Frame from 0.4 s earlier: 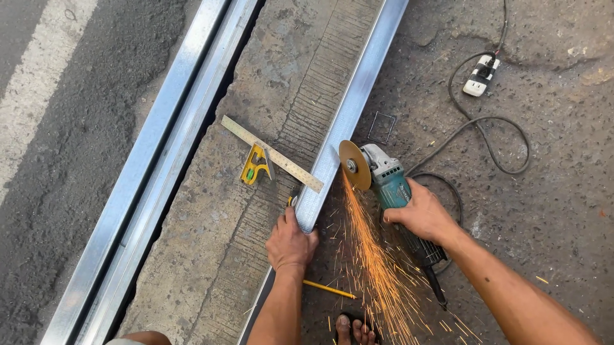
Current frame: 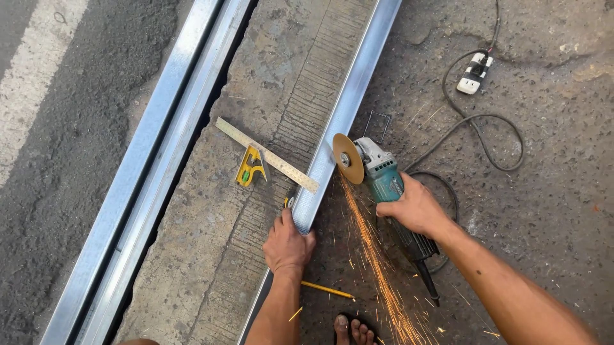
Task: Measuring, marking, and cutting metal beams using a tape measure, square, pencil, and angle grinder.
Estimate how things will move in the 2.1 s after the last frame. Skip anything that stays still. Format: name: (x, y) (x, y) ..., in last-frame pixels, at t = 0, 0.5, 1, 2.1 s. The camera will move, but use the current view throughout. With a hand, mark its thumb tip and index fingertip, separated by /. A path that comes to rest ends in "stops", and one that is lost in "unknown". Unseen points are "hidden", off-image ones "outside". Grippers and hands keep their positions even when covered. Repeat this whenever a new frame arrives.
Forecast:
teal angle grinder: (386, 184) (386, 181) (384, 176) (379, 167)
right hand: (373, 221)/(387, 198) (375, 218)/(388, 196) (370, 213)/(386, 192) (365, 204)/(380, 182)

